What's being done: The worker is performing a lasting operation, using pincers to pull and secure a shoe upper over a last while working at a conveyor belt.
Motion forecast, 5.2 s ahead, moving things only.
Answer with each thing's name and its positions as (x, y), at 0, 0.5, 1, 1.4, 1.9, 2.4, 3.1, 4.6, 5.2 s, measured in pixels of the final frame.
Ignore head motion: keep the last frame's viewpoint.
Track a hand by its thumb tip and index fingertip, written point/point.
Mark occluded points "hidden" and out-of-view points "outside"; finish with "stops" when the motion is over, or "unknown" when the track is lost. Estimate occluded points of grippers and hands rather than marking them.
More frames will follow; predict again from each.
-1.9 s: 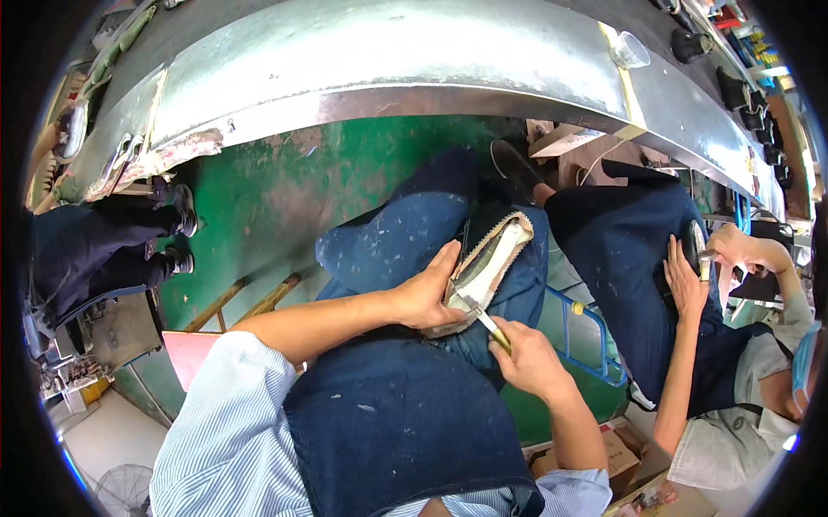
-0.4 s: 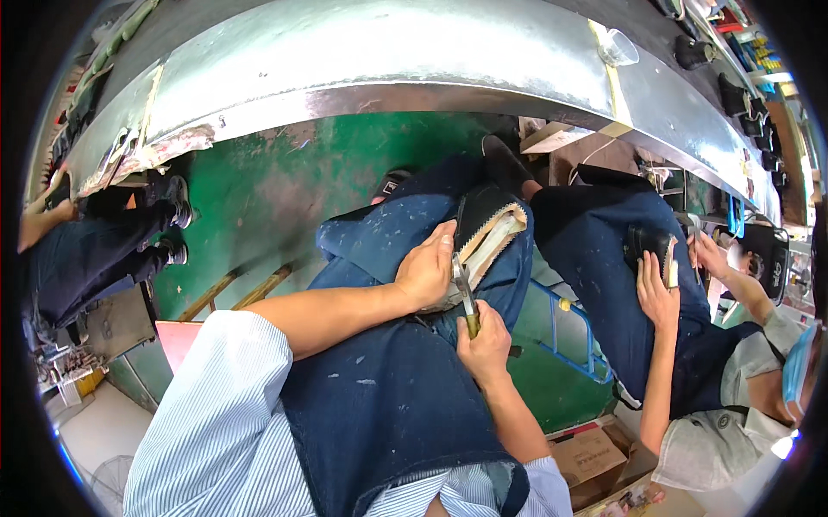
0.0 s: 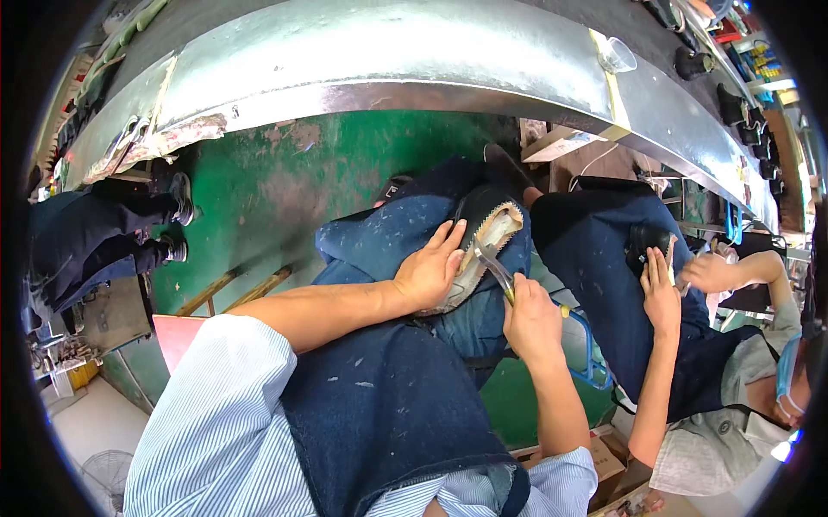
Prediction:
lasting pincers with yellow handles: (502, 275) (516, 290) (506, 260) (479, 287) (469, 296) (491, 319) (452, 333) (452, 333) hidden
black ankle boot on a last: (476, 246) (473, 253) (472, 252) (477, 256) (473, 259) (465, 253) (465, 252) outside outside
left hand: (457, 253)/(458, 223) (463, 267)/(489, 237) (471, 283)/(494, 248) (455, 273)/(443, 230) (453, 286)/(447, 232) (475, 255)/(449, 222) (447, 286)/(464, 199) outside outside
right hand: (510, 307)/(518, 276) (514, 317)/(516, 314) (506, 273)/(510, 272) (489, 302)/(495, 296) (482, 313)/(488, 305) (487, 339)/(495, 344) (495, 287)/(492, 253) (502, 341)/(503, 305) (509, 292)/(513, 265)

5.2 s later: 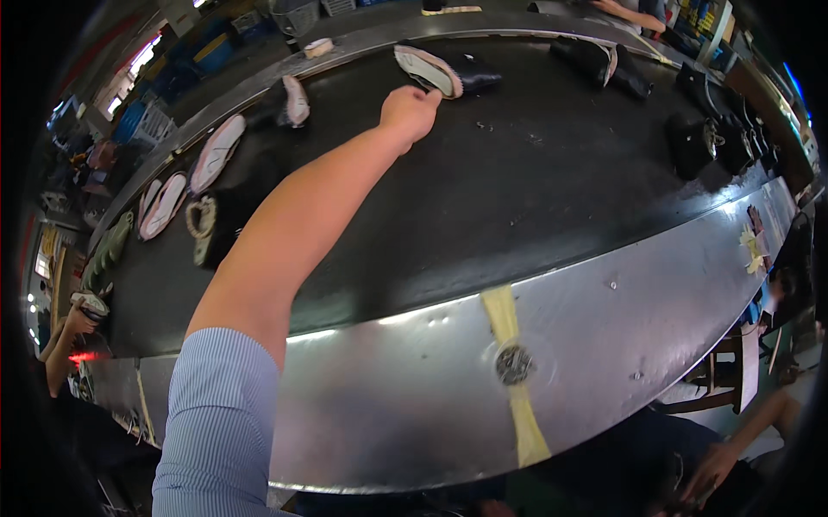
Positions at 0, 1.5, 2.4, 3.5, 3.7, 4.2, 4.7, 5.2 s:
lasting pincers with yellow handles: hidden (501, 471) (511, 495) (471, 515) (465, 475) (456, 483) (475, 492) outside
black ankle boot on a last: (444, 72) outside outside outside outside outside outside outside
left hand: (440, 95)/(429, 104) outside outside/(335, 476) outside (409, 504)/(417, 489) (393, 509)/(430, 467) outside/(395, 480) outside
right hand: outside/(481, 502) outside outside outside outside outside outside outside

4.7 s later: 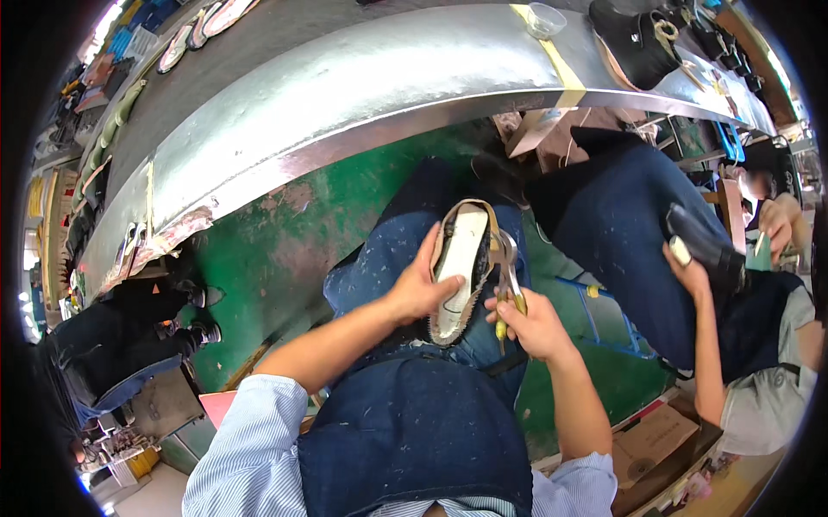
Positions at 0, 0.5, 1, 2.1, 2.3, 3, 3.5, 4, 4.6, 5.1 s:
lasting pincers with yellow handles: (507, 282) (557, 332) (506, 314) (508, 335) (504, 337) (625, 312) (516, 333) (545, 286) (631, 249) (531, 220)
black ankle boot on a last: (461, 269) (447, 274) (439, 286) (431, 289) (430, 293) (425, 283) (428, 288) (431, 284) (429, 277) (471, 270)
left hand: (464, 281)/(439, 224) (420, 312)/(453, 241) (423, 321)/(433, 253) (447, 328)/(447, 281) (448, 332)/(449, 285) (442, 321)/(438, 273) (447, 325)/(441, 278) (450, 322)/(447, 274) (452, 301)/(431, 257) (487, 284)/(487, 206)
right hand: (498, 305)/(491, 302) (548, 357)/(543, 339) (529, 350)/(527, 327) (537, 372)/(531, 354) (524, 373)/(529, 360) (632, 358)/(636, 342) (558, 352)/(550, 322) (500, 333)/(538, 300) (651, 279)/(652, 262) (491, 260)/(509, 228)

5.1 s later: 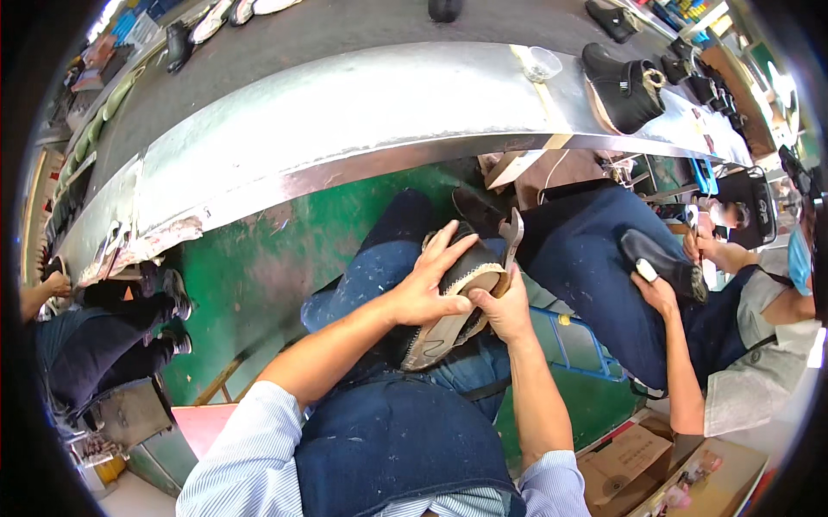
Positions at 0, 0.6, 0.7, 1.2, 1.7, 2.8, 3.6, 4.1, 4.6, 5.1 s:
lasting pincers with yellow handles: (511, 252) (439, 306) (439, 303) (464, 307) (469, 284) (484, 329) (477, 323) (489, 291) (479, 281) (491, 330)
black ankle boot on a last: (453, 297) (398, 301) (398, 300) (403, 303) (424, 292) (464, 295) (455, 293) stops
left hand: (468, 310)/(471, 237) (393, 275)/(404, 226) (392, 277)/(403, 228) (409, 269)/(409, 230) (395, 317)/(390, 279) (451, 341)/(434, 286) (431, 285)/(429, 271) (442, 298)/(448, 264) (430, 318)/(412, 288) (433, 347)/(419, 285)
right hand: (473, 288)/(489, 258) (441, 350)/(438, 338) (437, 341)/(433, 325) (466, 343)/(464, 337) (432, 322)/(454, 303) (502, 356)/(501, 319) (492, 352)/(494, 319) (498, 319)/(501, 317) (481, 309)/(484, 318) (492, 348)/(481, 351)

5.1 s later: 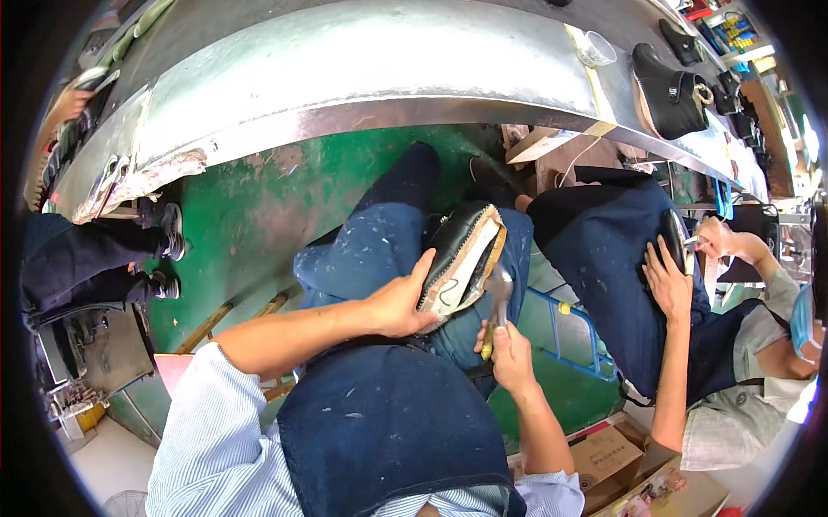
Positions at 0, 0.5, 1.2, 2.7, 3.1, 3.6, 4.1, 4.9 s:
lasting pincers with yellow handles: (498, 308) (520, 322) (504, 309) (522, 273) (523, 231) (511, 273) (499, 284) (515, 340)
black ankle boot on a last: (461, 262) (473, 262) (481, 271) (479, 262) (481, 260) (480, 261) (476, 264) (479, 285)
left hand: (437, 317)/(430, 249) (524, 191)/(494, 174) (460, 253)/(466, 239) (477, 268)/(490, 229) (481, 270)/(500, 239) (488, 276)/(457, 218) (458, 305)/(450, 241) (458, 223)/(499, 248)
right hand: (497, 326)/(484, 327) (508, 350)/(502, 332) (515, 339)/(525, 307) (526, 294)/(513, 302) (529, 252)/(530, 267) (511, 292)/(515, 294) (499, 312)/(502, 311) (519, 335)/(502, 345)

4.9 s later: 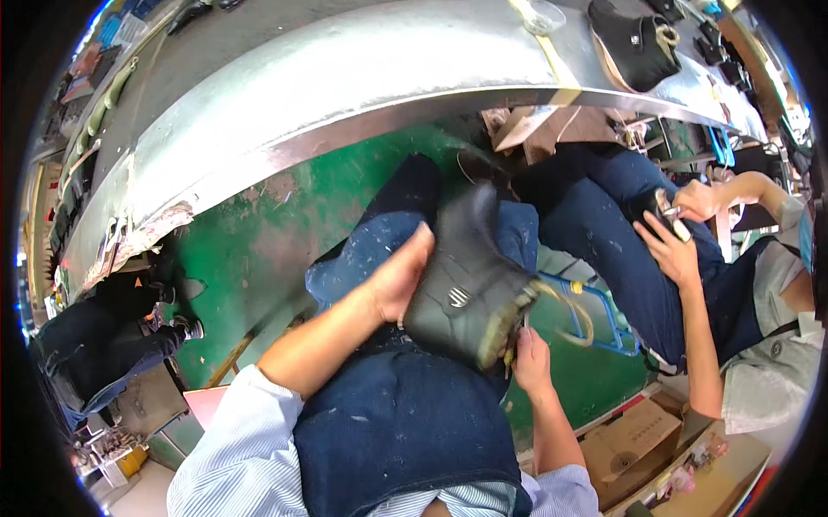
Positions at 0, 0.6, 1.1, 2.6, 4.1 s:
lasting pincers with yellow handles: (523, 330) (518, 317) (468, 330) (468, 330) hidden
black ankle boot on a last: (466, 282) (448, 253) (464, 250) outside outside
left hand: (433, 224)/(480, 242) (417, 232)/(459, 246) (431, 221)/(441, 221) (297, 38)/(310, 7) outside
right hand: (523, 325)/(510, 337) (514, 324)/(506, 333) (505, 212)/(469, 206) (483, 303)/(495, 278) (695, 234)/(692, 222)

